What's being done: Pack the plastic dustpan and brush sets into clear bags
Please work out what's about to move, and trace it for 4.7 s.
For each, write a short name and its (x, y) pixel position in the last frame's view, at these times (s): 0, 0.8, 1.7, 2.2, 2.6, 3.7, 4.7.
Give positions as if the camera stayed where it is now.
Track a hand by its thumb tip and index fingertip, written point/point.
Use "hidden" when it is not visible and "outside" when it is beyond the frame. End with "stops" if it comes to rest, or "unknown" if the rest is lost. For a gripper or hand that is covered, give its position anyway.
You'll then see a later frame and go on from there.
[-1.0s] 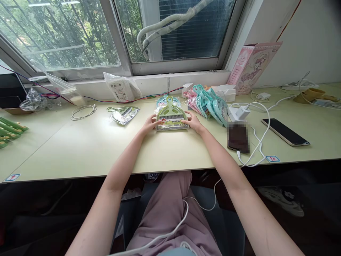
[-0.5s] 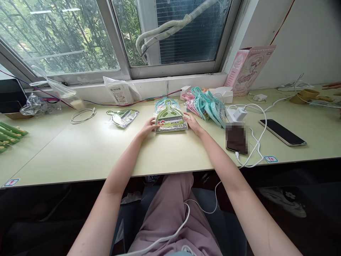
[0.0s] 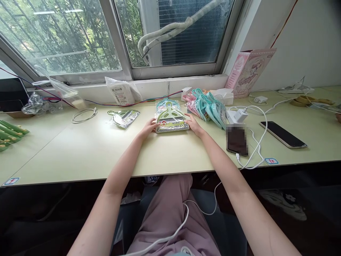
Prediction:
bagged green dustpan and brush set: (172, 120) (172, 116) (170, 109) (174, 107) stops
green plastic dustpan: (124, 117) (124, 117) (124, 118) (139, 119) (154, 122) (156, 114) (144, 115)
green brush with gray bristles: (124, 117) (124, 117) (124, 117) (139, 119) (153, 122) (156, 114) (144, 115)
colorful printed label card: (128, 120) (128, 120) (129, 120) (140, 124) (152, 127) (153, 123) (148, 119)
clear plastic bag: (125, 119) (125, 119) (125, 118) (139, 121) (153, 124) (157, 116) (148, 116)
left hand: (161, 125)/(159, 120) (155, 118)/(157, 118) (124, 124)/(111, 120) (133, 123)/(130, 118) (143, 121)/(140, 118) (149, 120)/(150, 115) (135, 115)/(141, 114)
right hand: (184, 121)/(183, 114) (181, 123)/(182, 113) (181, 113)/(184, 105) (174, 118)/(172, 110) (161, 120)/(158, 117) (157, 124)/(154, 122) (154, 127)/(153, 126)

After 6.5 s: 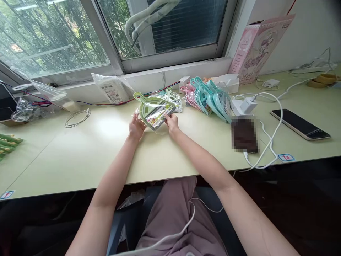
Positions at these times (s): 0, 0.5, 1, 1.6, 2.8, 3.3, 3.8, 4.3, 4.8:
green plastic dustpan: (153, 112) (152, 116) (166, 104) (157, 110) (162, 118) (161, 120) (155, 123) (151, 126) (145, 119)
green brush with gray bristles: (153, 111) (152, 115) (166, 103) (157, 110) (160, 116) (162, 118) (174, 117) (177, 122) (173, 115)
colorful printed label card: (159, 117) (158, 120) (172, 110) (163, 115) (187, 121) stops
clear plastic bag: (153, 114) (151, 118) (95, 124) (117, 117) stops
left hand: (136, 113)/(142, 110) (137, 113)/(139, 118) (120, 115)/(124, 116) (149, 114)/(156, 118) (152, 113)/(156, 114) (152, 112)/(156, 116) unknown
right hand: (162, 113)/(164, 113) (158, 117)/(162, 116) (174, 109)/(178, 107) (164, 114)/(168, 111) (162, 109)/(163, 112) (167, 105)/(166, 114) (178, 101)/(177, 108) (183, 112)/(182, 111) (179, 106)/(177, 104)

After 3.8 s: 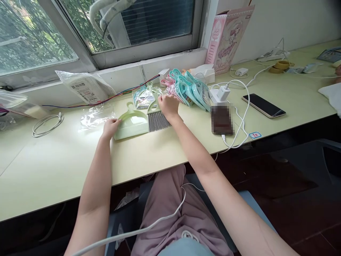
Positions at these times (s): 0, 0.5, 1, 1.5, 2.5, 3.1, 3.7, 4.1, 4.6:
green plastic dustpan: (139, 120) (135, 124) (127, 117) (123, 113) (141, 116) (141, 118) (142, 118) (140, 116) (141, 116)
green brush with gray bristles: (157, 112) (161, 117) (156, 110) (140, 116) stops
right hand: (158, 95)/(159, 102) (166, 105)/(165, 105) (160, 100)/(158, 99) (147, 105)/(143, 103) (144, 103)/(144, 98) (142, 106)/(144, 105) (143, 107)/(145, 107) (143, 105)/(144, 106) (147, 99)/(145, 103)

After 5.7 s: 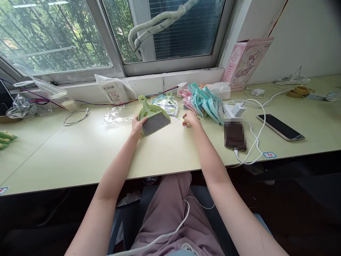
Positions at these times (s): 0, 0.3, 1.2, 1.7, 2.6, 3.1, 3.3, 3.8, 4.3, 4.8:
green plastic dustpan: (153, 118) (153, 118) (149, 119) (147, 118) (148, 114) (154, 109) stops
green brush with gray bristles: (152, 116) (153, 116) (149, 117) (147, 116) (148, 113) (154, 108) stops
colorful printed label card: (183, 121) (182, 121) (183, 117) (176, 116) (159, 113) (157, 118) (158, 118) stops
left hand: (148, 117)/(145, 114) (148, 118)/(145, 115) (142, 118)/(135, 114) (143, 119)/(139, 117) (141, 114)/(144, 114) (146, 111)/(147, 111) (146, 111)/(148, 111) (155, 118)/(149, 114) (155, 120)/(147, 112) (154, 120)/(147, 111)
right hand: (182, 124)/(182, 119) (181, 120)/(183, 116) (188, 118)/(188, 115) unknown

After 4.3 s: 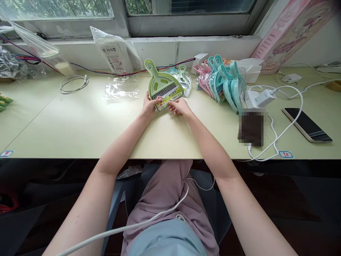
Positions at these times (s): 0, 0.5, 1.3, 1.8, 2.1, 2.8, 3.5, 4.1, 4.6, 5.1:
green plastic dustpan: (164, 87) (163, 86) (175, 80) (177, 82) (178, 84) (163, 97) (161, 101) (164, 91) (167, 80) (173, 76)
green brush with gray bristles: (163, 85) (163, 85) (174, 78) (176, 81) (177, 82) (162, 96) (161, 100) (164, 90) (166, 79) (172, 75)
colorful printed label card: (169, 98) (170, 97) (179, 88) (180, 90) (181, 90) (169, 100) (168, 103) (168, 97) (170, 89) (176, 85)
clear plastic bag: (122, 88) (122, 88) (137, 92) (134, 92) (133, 96) (130, 94) (130, 86) (145, 77) (140, 57) (149, 55)
left hand: (162, 98)/(154, 87) (161, 98)/(154, 86) (145, 96)/(144, 102) (149, 103)/(150, 100) (126, 94)/(127, 94) (135, 96)/(135, 97) (134, 91)/(136, 92) (156, 91)/(156, 85) (149, 80)/(158, 82) (155, 86)/(154, 89)
right hand: (167, 102)/(168, 105) (168, 97)/(168, 97) (177, 91)/(179, 91) (179, 93)/(180, 92) (180, 94)/(181, 92) (171, 103)/(171, 99) (169, 105)/(168, 102) (167, 100)/(168, 98) (168, 92)/(170, 92) (175, 90)/(176, 89)

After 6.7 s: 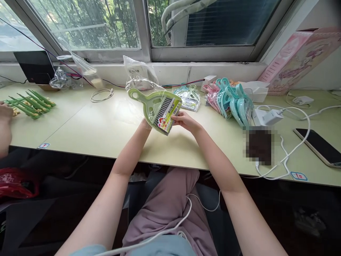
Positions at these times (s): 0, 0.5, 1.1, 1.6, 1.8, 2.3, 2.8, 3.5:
green plastic dustpan: (159, 109) (156, 114) (162, 108) (171, 106) (173, 104) (163, 113) (171, 104) (176, 101)
green brush with gray bristles: (159, 108) (157, 113) (162, 107) (171, 105) (172, 103) (163, 112) (170, 103) (176, 100)
colorful printed label card: (169, 115) (166, 119) (171, 113) (178, 111) (180, 108) (172, 117) (176, 110) (179, 108)
clear plastic bag: (140, 87) (141, 87) (137, 94) (134, 98) (132, 96) (143, 95) (153, 94) (165, 93)
right hand: (169, 118)/(167, 117) (168, 121)/(166, 120) (171, 115)/(170, 114) (178, 112)/(178, 111) (178, 111)/(180, 108) (174, 117)/(173, 115) (175, 112)/(176, 111) (178, 110)/(180, 108)

